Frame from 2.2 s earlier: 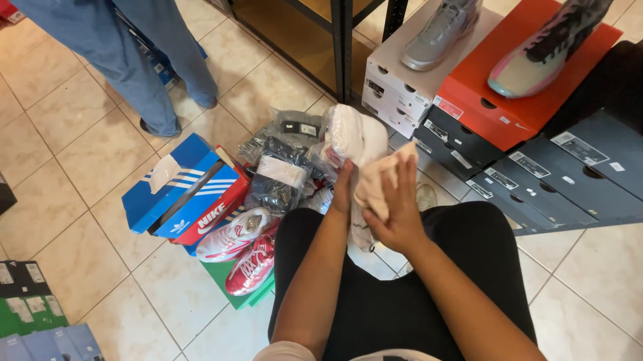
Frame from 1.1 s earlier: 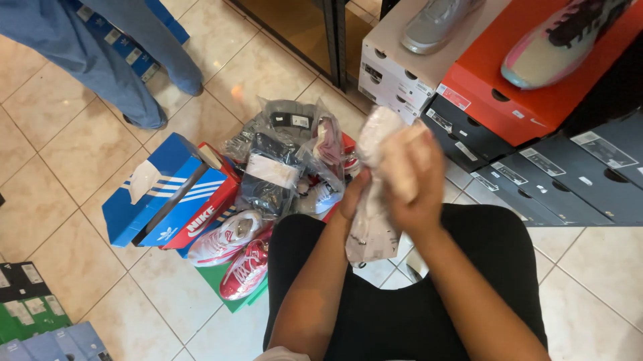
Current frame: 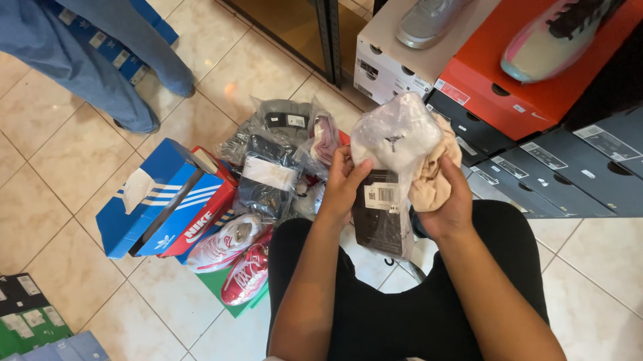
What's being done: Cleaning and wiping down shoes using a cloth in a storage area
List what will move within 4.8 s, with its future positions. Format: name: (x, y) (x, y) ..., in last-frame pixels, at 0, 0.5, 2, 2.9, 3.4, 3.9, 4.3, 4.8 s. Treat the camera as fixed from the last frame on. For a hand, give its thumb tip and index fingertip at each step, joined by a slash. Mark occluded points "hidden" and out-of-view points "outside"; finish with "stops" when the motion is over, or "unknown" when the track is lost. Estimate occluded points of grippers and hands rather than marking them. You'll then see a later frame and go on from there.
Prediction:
beige cleaning cloth: (435, 172) (408, 157) (436, 150) (396, 165) (364, 192) (332, 234) (325, 261) (397, 176)
plastic-wrapped pack of white socks: (390, 175) (398, 201) (402, 173) (357, 186) (346, 178) (342, 170) (340, 172) (370, 187)
left hand: (371, 164)/(359, 152) (400, 180)/(379, 146) (399, 198)/(369, 141) (336, 153)/(383, 148) (318, 151)/(350, 135) (321, 166)/(329, 151) (310, 151)/(345, 136) (359, 164)/(339, 140)
right hand: (448, 149)/(427, 135) (405, 177)/(403, 146) (431, 158)/(440, 137) (376, 202)/(389, 171) (360, 210)/(364, 187) (339, 256)/(330, 236) (335, 272)/(322, 251) (386, 175)/(393, 153)

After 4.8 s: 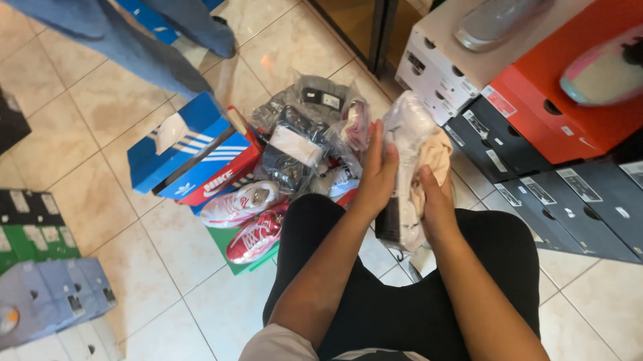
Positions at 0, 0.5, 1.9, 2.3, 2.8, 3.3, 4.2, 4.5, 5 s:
beige cleaning cloth: (432, 165) (437, 173) (566, 154) (558, 141) (552, 133) (542, 130) (393, 162) (298, 170) (274, 202)
plastic-wrapped pack of white socks: (404, 170) (406, 158) (494, 136) (530, 58) (560, 34) (557, 52) stops
left hand: (398, 145)/(381, 118) (382, 173)/(375, 150) (465, 133)/(462, 114) (499, 48)/(494, 43) (542, 26)/(526, 27) (536, 44)/(531, 33) (276, 174)/(276, 166) (258, 219)/(252, 211) (231, 242)/(222, 245)
right hand: (422, 162)/(432, 143) (420, 158)/(419, 147) (577, 138)/(571, 126) (563, 135)/(573, 128) (560, 129)/(565, 122) (544, 127)/(555, 119) (377, 170)/(388, 151) (295, 194)/(296, 169) (266, 214)/(275, 199)

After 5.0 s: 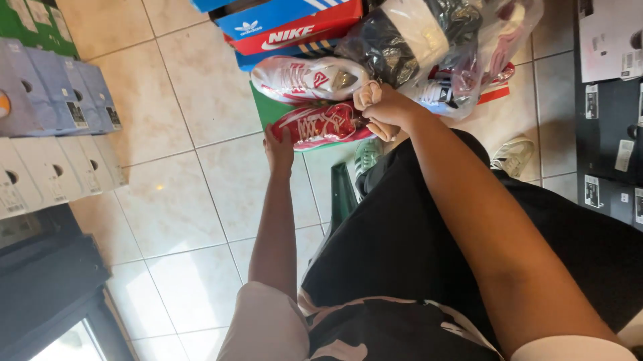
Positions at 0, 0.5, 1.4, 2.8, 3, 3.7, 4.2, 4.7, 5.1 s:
beige cleaning cloth: (373, 106) (383, 111) outside outside outside outside outside outside outside
red sneaker with white laces: (321, 126) (326, 136) outside (589, 246) (581, 242) (606, 248) (642, 234) (603, 209) (635, 223)
left hand: (285, 127)/(271, 126) (271, 127)/(272, 130) outside (600, 178)/(633, 195) (599, 179)/(625, 184) (635, 193)/outside outside (595, 132)/(635, 142) outside
right hand: (361, 119)/(371, 101) (368, 116)/(376, 105) outside outside outside outside (611, 284)/outside outside outside

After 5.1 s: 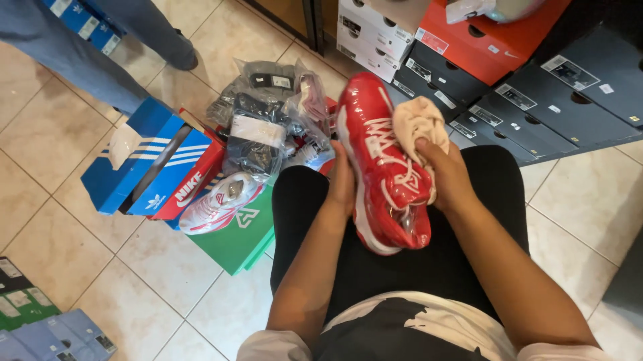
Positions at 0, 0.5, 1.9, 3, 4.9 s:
beige cleaning cloth: (420, 127) (378, 198) (412, 138) (421, 148) (470, 83)
red sneaker with white laces: (385, 165) (360, 156) (374, 165) (390, 161) (398, 155)
left hand: (338, 135)/(367, 131) (347, 128)/(352, 123) (343, 130)/(359, 126) (381, 149)/(364, 119) (365, 151)/(379, 149)
right hand: (410, 142)/(410, 142) (379, 221)/(371, 190) (409, 150)/(401, 145) (399, 116)/(397, 121) (482, 71)/(473, 72)

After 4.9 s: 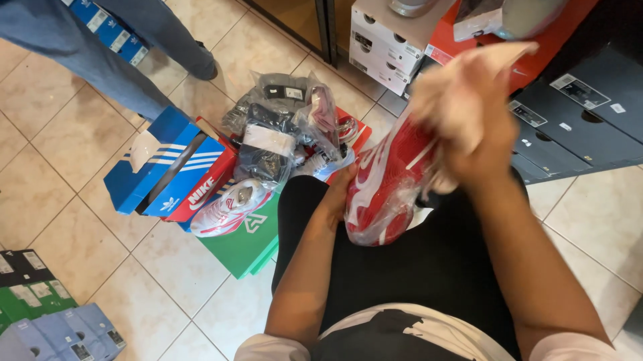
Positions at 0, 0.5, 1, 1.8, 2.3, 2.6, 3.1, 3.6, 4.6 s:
beige cleaning cloth: (460, 98) (393, 198) (344, 234) (412, 95) (490, 73) (482, 110) (432, 155) (430, 160) (404, 130)
red sneaker with white laces: (397, 165) (406, 141) (390, 131) (388, 156) (408, 160) (411, 160) (401, 115) (393, 133) (367, 146)
left hand: (365, 161)/(380, 159) (355, 149)/(376, 154) (341, 147)/(378, 164) (354, 162)/(364, 156) (366, 173)/(370, 155) (373, 173)/(371, 151) (376, 166)/(344, 131) (353, 151)/(372, 144) (348, 146)/(367, 135)
right hand: (471, 88)/(463, 89) (400, 200)/(397, 183) (359, 261)/(328, 239) (406, 125)/(412, 77) (484, 81)/(480, 67) (472, 98)/(458, 94) (437, 134)/(418, 126) (429, 129)/(406, 125) (395, 162)/(399, 129)

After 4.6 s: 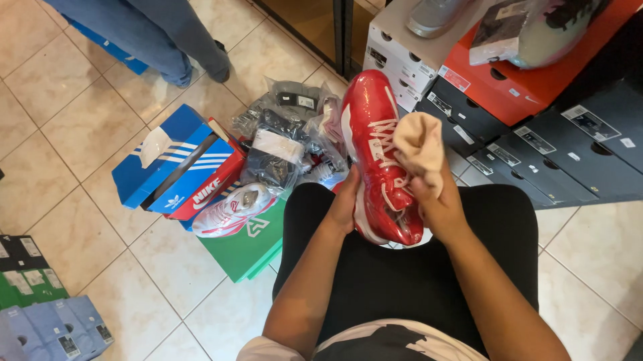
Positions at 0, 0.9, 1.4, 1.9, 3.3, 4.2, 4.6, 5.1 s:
beige cleaning cloth: (420, 147) (395, 150) (392, 130) (354, 165) (477, 118) (444, 147) (463, 159) (513, 130)
red sneaker with white laces: (380, 160) (370, 162) (367, 159) (359, 142) (406, 197) (382, 154) (411, 151) (433, 196)
left hand: (362, 159)/(380, 149) (365, 178)/(355, 154) (360, 176)/(360, 152) (369, 175)/(356, 147) (388, 198)/(398, 179) (367, 186)/(345, 145) (397, 201)/(367, 152) (401, 228)/(400, 178)
right hand: (408, 179)/(414, 146) (394, 180)/(395, 156) (382, 157)/(389, 142) (363, 190)/(340, 156) (451, 143)/(461, 133) (418, 165)/(410, 165) (443, 182)/(436, 181) (445, 172)/(482, 132)

